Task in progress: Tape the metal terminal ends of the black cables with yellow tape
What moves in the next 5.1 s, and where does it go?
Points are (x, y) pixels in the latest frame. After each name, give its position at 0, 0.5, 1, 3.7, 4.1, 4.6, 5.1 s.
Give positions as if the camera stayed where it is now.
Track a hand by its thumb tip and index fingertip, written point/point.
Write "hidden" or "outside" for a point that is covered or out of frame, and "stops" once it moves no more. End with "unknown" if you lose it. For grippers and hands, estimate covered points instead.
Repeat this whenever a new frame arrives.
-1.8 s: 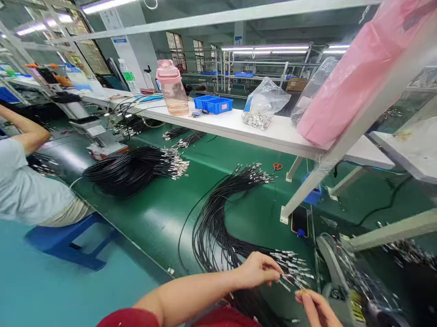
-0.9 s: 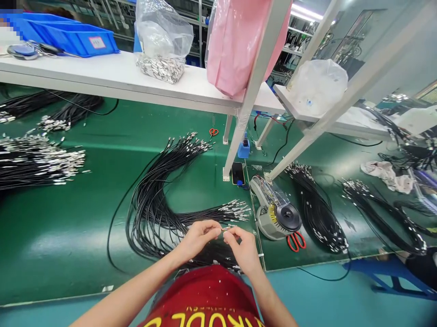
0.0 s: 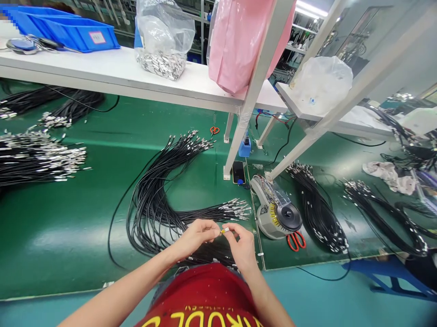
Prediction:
piece of yellow tape: hidden hidden hidden hidden (290, 235) (231, 227) (224, 224)
left hand: (222, 232)/(219, 239) (225, 234)/(227, 236) (223, 236)/(220, 247) (228, 229)/(231, 229) (227, 234)/(227, 234) (225, 225)/(224, 229) (223, 222)/(221, 230)
right hand: (229, 230)/(223, 227) (232, 230)/(230, 239) (231, 232)/(230, 238) (310, 247)/(312, 239) (295, 233)/(291, 239) (232, 229)/(228, 229) (227, 224)/(225, 227)

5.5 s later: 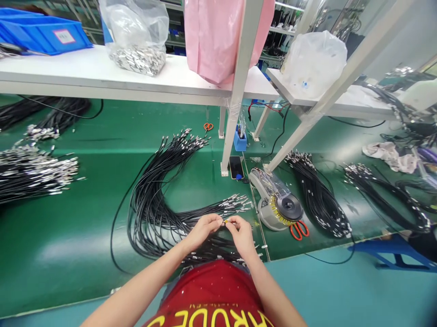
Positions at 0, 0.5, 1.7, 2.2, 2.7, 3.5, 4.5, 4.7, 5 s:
black cable with metal terminals: (223, 222) (224, 224) (227, 228) (228, 231) (228, 232) (242, 246) hidden hidden hidden
piece of yellow tape: (225, 223) (227, 224) (229, 228) (228, 231) (228, 232) hidden hidden hidden hidden
piece of yellow tape: hidden hidden hidden hidden hidden hidden (295, 228) (296, 227) (241, 225)
left hand: (223, 221)/(222, 227) (225, 224)/(224, 229) (226, 229)/(226, 236) (228, 232)/(226, 240) (227, 232)/(225, 241) (212, 230)/(213, 232) (228, 225)/(230, 227) (229, 225)/(230, 227) (227, 219)/(226, 222)
right hand: (227, 222)/(225, 222) (232, 221)/(229, 226) (234, 226)/(231, 230) (234, 228)/(231, 234) (233, 230)/(231, 236) (249, 247)/(246, 250) (303, 225)/(298, 223) (298, 224)/(295, 228) (245, 228)/(241, 228)

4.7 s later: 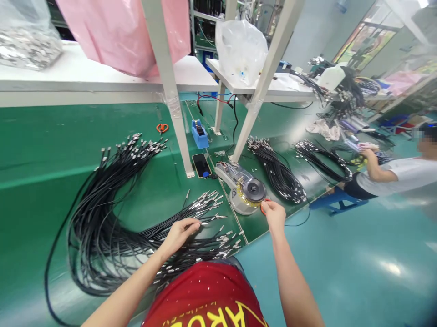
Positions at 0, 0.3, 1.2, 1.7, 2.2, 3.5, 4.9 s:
piece of yellow tape: (262, 205) (210, 220) (215, 205) (211, 209) (202, 219) (199, 222) (203, 222)
left hand: (200, 224)/(202, 225) (194, 219)/(195, 222) (187, 228)/(191, 223) (200, 221)/(203, 222) (196, 219)/(200, 222) (196, 224)/(197, 232) (193, 228)/(196, 229)
right hand: (263, 202)/(262, 207) (214, 222)/(212, 223) (209, 211)/(216, 206) (208, 214)/(213, 209) (202, 219)/(200, 223) (203, 219)/(200, 215) (206, 214)/(207, 224)

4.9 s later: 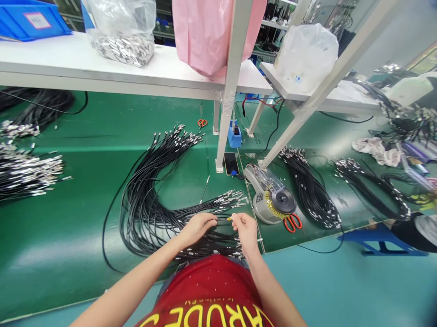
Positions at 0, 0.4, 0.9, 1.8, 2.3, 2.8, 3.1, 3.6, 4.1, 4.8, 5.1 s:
black cable with metal terminals: (222, 219) (225, 222) (232, 228) hidden hidden hidden hidden hidden hidden hidden hidden
black cable with metal terminals: hidden hidden hidden (231, 211) (227, 226) (225, 221) (226, 221) (227, 224) (229, 223) (224, 227) (225, 227)
piece of yellow tape: hidden hidden hidden hidden (291, 219) (230, 224) (229, 223) (228, 225) (230, 224) (230, 227) (230, 227)
left hand: (219, 222)/(221, 224) (225, 222)/(224, 231) (214, 214)/(218, 209) (230, 209)/(231, 215) (228, 228)/(229, 229) (224, 224)/(226, 224) (224, 224)/(227, 225) (226, 225)/(227, 229) (229, 227)/(231, 224) (221, 229)/(222, 234) (221, 230)/(224, 232)
right hand: (233, 213)/(232, 222) (232, 216)/(230, 223) (237, 225)/(235, 233) (305, 221)/(301, 218) (291, 214)/(289, 222) (232, 225)/(229, 227) (230, 223)/(229, 226) (231, 225)/(228, 225) (235, 223)/(232, 228) stops

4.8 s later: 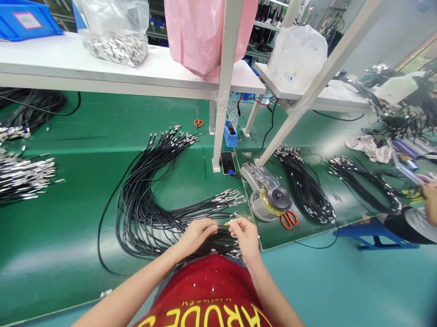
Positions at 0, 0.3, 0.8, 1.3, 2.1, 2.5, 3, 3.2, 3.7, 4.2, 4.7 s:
black cable with metal terminals: (221, 224) (222, 225) (221, 229) (228, 232) hidden hidden hidden hidden hidden hidden hidden
black cable with metal terminals: hidden hidden hidden hidden (232, 212) (226, 216) (226, 218) (224, 217) stops
piece of yellow tape: hidden hidden hidden hidden hidden hidden hidden hidden (282, 216) (226, 219) (225, 218)
left hand: (218, 226)/(219, 231) (218, 227)/(221, 230) (221, 228)/(220, 237) (228, 232)/(227, 242) (230, 215)/(233, 212) (228, 217)/(228, 219) (222, 220)/(223, 222) (220, 220)/(223, 217) (223, 221)/(222, 223) (220, 216)/(222, 220) (220, 217)/(222, 221)
right hand: (232, 220)/(230, 226) (232, 222)/(229, 228) (231, 224)/(229, 230) (231, 229)/(229, 236) (268, 234)/(264, 236) (278, 229)/(276, 231) (302, 209)/(298, 205) (293, 210)/(290, 212) (284, 211)/(281, 217) (227, 220)/(224, 221) (226, 216)/(224, 221)

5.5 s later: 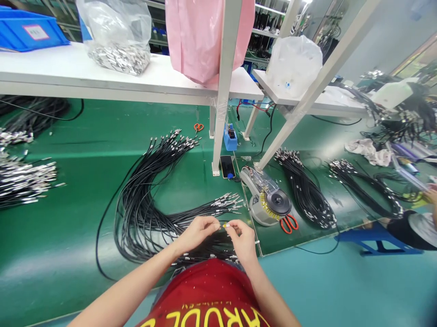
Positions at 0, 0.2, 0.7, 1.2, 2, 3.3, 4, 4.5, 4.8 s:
black cable with metal terminals: (221, 224) (222, 224) (227, 229) (222, 228) (227, 239) hidden hidden hidden hidden
black cable with metal terminals: hidden hidden hidden hidden hidden (237, 224) (223, 225) (231, 219) (229, 221)
piece of yellow tape: (225, 225) (225, 225) (228, 229) (228, 228) (228, 239) hidden hidden hidden hidden
piece of yellow tape: hidden hidden hidden hidden hidden hidden (249, 216) (246, 220) (232, 226)
left hand: (220, 225)/(218, 234) (221, 225)/(221, 232) (221, 233)/(229, 233) (218, 227)/(220, 232) (228, 239)/(224, 251) (238, 224)/(236, 227) (220, 228)/(222, 230) (233, 223)/(234, 225) (228, 221)/(229, 224)
right hand: (228, 226)/(226, 225) (229, 225)/(226, 229) (230, 225)/(227, 233) (231, 226)/(228, 232) (232, 238)/(230, 248) unknown

